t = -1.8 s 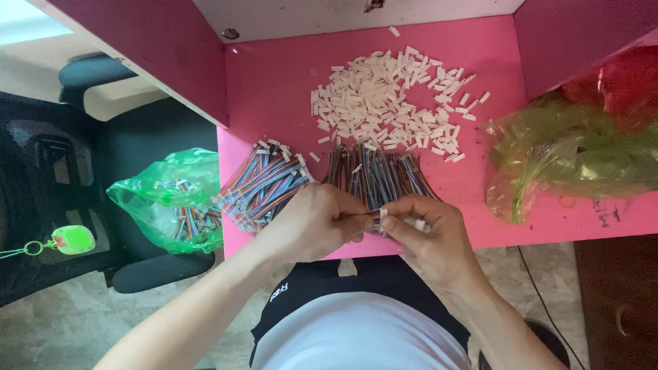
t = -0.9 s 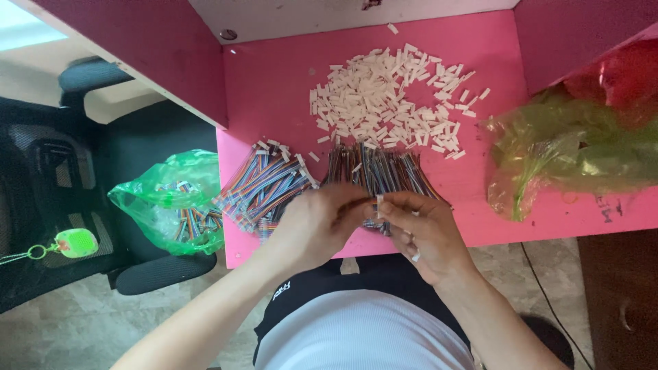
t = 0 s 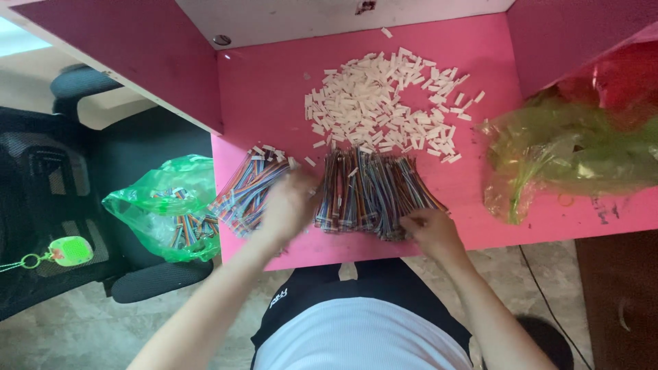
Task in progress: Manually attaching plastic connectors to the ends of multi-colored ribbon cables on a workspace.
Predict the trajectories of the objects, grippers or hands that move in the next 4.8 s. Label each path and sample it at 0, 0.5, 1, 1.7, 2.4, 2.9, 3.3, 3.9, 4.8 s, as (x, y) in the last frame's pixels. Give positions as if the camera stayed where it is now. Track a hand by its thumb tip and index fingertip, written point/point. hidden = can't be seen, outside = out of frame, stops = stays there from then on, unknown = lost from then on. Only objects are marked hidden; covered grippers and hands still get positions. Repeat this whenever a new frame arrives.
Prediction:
multi-colored ribbon cable: hidden hidden hidden (387, 191) (380, 210) (356, 254) (352, 265) (345, 262) (338, 256)
handful of white plastic connectors: (418, 234) (427, 229) (425, 242) (423, 266) (426, 252) (429, 240) (422, 242) (418, 243) (411, 245)
left hand: (319, 195)/(318, 184) (399, 220)/(384, 213) (395, 212)/(379, 211) (396, 224)/(401, 233) (372, 190)/(383, 190) (386, 222)/(395, 223) (387, 232)/(398, 232) (379, 232)/(389, 234) (376, 219)/(387, 222)
right hand: (402, 221)/(406, 220) (420, 230)/(421, 218) (404, 229)/(405, 215) (407, 233)/(405, 241) (383, 247)/(378, 257) (418, 200)/(397, 207) (401, 201)/(387, 217) (400, 201)/(403, 231) (398, 202)/(390, 215)

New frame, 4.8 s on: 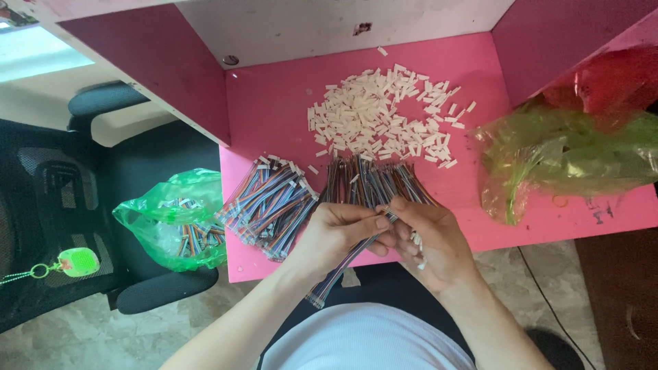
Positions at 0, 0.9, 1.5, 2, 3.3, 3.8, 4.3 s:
multi-colored ribbon cable: (347, 258) (340, 259) (328, 283) (363, 328) (372, 258) (357, 252) (478, 294)
handful of white plastic connectors: (416, 245) (411, 257) (397, 312) (475, 363) hidden hidden hidden
left hand: (383, 220)/(392, 223) (375, 227)/(383, 233) (365, 269)/(370, 277) (399, 311)/(403, 321) (393, 254)/(394, 253) (374, 249)/(375, 251) (477, 266)/(484, 269)
right hand: (403, 205)/(395, 217) (398, 224)/(381, 217) (386, 277)/(375, 253) (472, 329)/(461, 318) unknown

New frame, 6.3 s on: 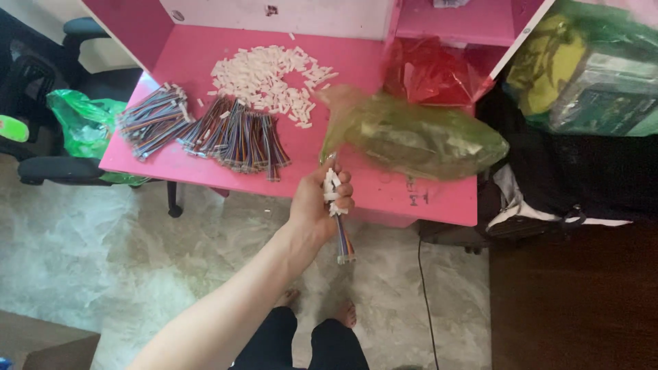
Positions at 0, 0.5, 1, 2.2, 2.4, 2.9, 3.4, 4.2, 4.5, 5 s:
multi-colored ribbon cable: (338, 218) (343, 228) (316, 216) (248, 132) (246, 122) (229, 110) (238, 110) (208, 152) (196, 149) (199, 146)
handful of white plastic connectors: (332, 191) (338, 202) (315, 197) (248, 144) (238, 137) (239, 156) (253, 158) (258, 134) (248, 133) (251, 132)
left hand: (330, 159)/(335, 167) (335, 174)/(340, 181) (309, 168)/(316, 175) (242, 75)/(258, 82) (247, 73)/(263, 81) (233, 72)/(244, 75) (235, 127)/(249, 133) (225, 115)/(236, 124) (213, 113)/(227, 121) (216, 111)/(228, 123)

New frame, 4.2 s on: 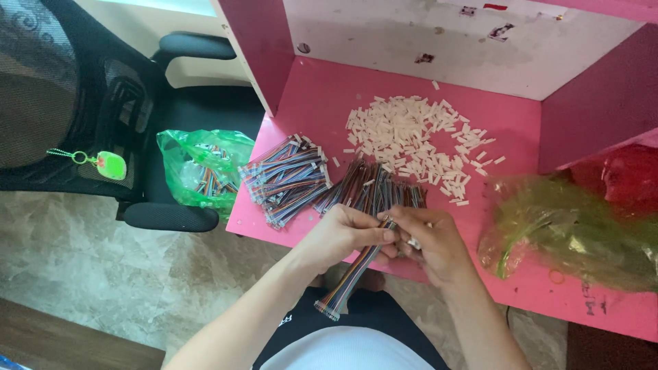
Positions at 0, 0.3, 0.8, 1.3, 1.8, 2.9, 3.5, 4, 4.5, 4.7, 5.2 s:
multi-colored ribbon cable: (357, 268) (351, 274) (357, 272) (388, 262) (383, 257) (295, 232) (308, 231) (307, 230) (300, 227) stops
handful of white plastic connectors: (413, 244) (411, 251) (415, 251) (441, 235) (440, 229) (365, 228) (380, 237) (379, 236) (383, 236) (385, 236) (382, 229)
left hand: (389, 233)/(394, 237) (383, 239)/(392, 242) (389, 239)/(395, 246) (414, 226)/(421, 230) (415, 222)/(419, 229) (329, 207)/(338, 217) (344, 210)/(349, 221) (345, 213)/(349, 224) (338, 219)/(338, 232) stops
right hand: (400, 213)/(384, 220) (396, 215)/(383, 226) (395, 219)/(384, 227) (423, 201)/(437, 227) (416, 207)/(404, 212) (360, 210)/(348, 202) (365, 218)/(352, 213) (366, 219)/(351, 205) (370, 220)/(357, 215) (368, 217)/(355, 214) (360, 216)/(354, 216)

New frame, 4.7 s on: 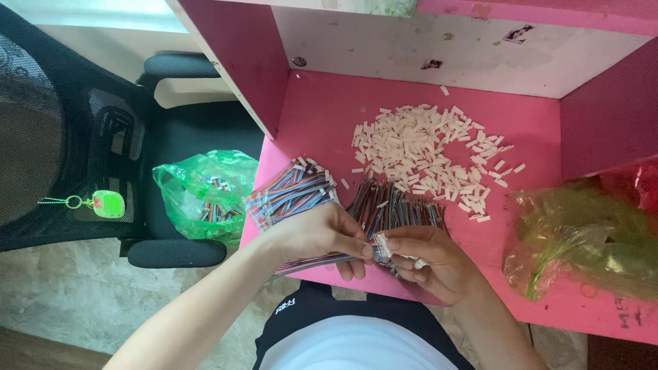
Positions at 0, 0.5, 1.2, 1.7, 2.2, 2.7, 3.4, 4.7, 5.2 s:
multi-colored ribbon cable: (325, 259) (324, 260) (329, 259) (339, 240) (340, 235) (307, 212) hidden hidden hidden
multi-colored ribbon cable: hidden hidden hidden hidden hidden hidden (373, 215) (381, 197) (380, 222)
handful of white plastic connectors: (417, 262) (413, 254) (407, 249) (407, 253) (399, 255) (442, 248) (394, 260) hidden hidden
left hand: (371, 253)/(368, 263) (366, 255)/(364, 261) (365, 250)/(360, 262) (370, 240)/(361, 250) (374, 238)/(362, 245) (357, 230)/(341, 213) (366, 242)/(349, 226) (396, 237)/(402, 238) (379, 178)/(390, 180)
right hand: (397, 242)/(382, 240) (389, 242)/(381, 240) (380, 247)/(375, 243) (389, 237)/(384, 231) (385, 233)/(379, 231) (445, 215)/(429, 222) (385, 240)/(376, 242) (395, 251)/(389, 255) (392, 269)/(392, 281)

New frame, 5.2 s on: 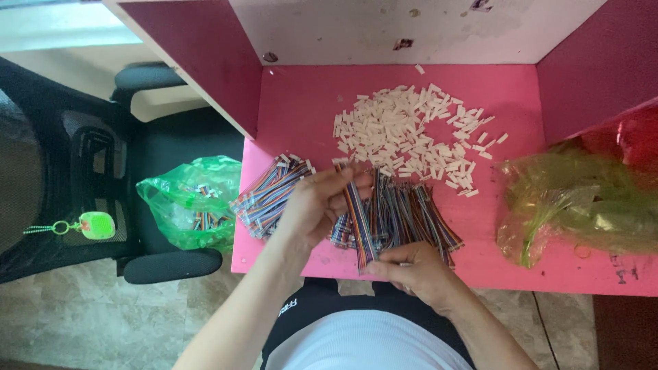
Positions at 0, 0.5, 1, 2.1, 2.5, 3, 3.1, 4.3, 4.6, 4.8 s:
multi-colored ribbon cable: (356, 216) (358, 265) (355, 265) (347, 258) (348, 266) (346, 261) (345, 261) (332, 257) stops
handful of white plastic connectors: hidden (418, 238) (417, 244) (410, 239) (415, 247) (411, 261) (413, 263) (425, 260) stops
left hand: (348, 172)/(360, 172) (390, 233)/(396, 235) (387, 229)/(393, 234) (379, 226)/(387, 231) (381, 239)/(390, 243) (381, 241)/(388, 246) (382, 241)/(388, 245) (374, 251)/(371, 258) stops
right hand: (375, 261)/(376, 272) (395, 210)/(384, 219) (398, 213)/(388, 218) (415, 210)/(376, 206) (403, 226)/(385, 218) (399, 243)/(382, 231) (398, 243)/(384, 233) stops

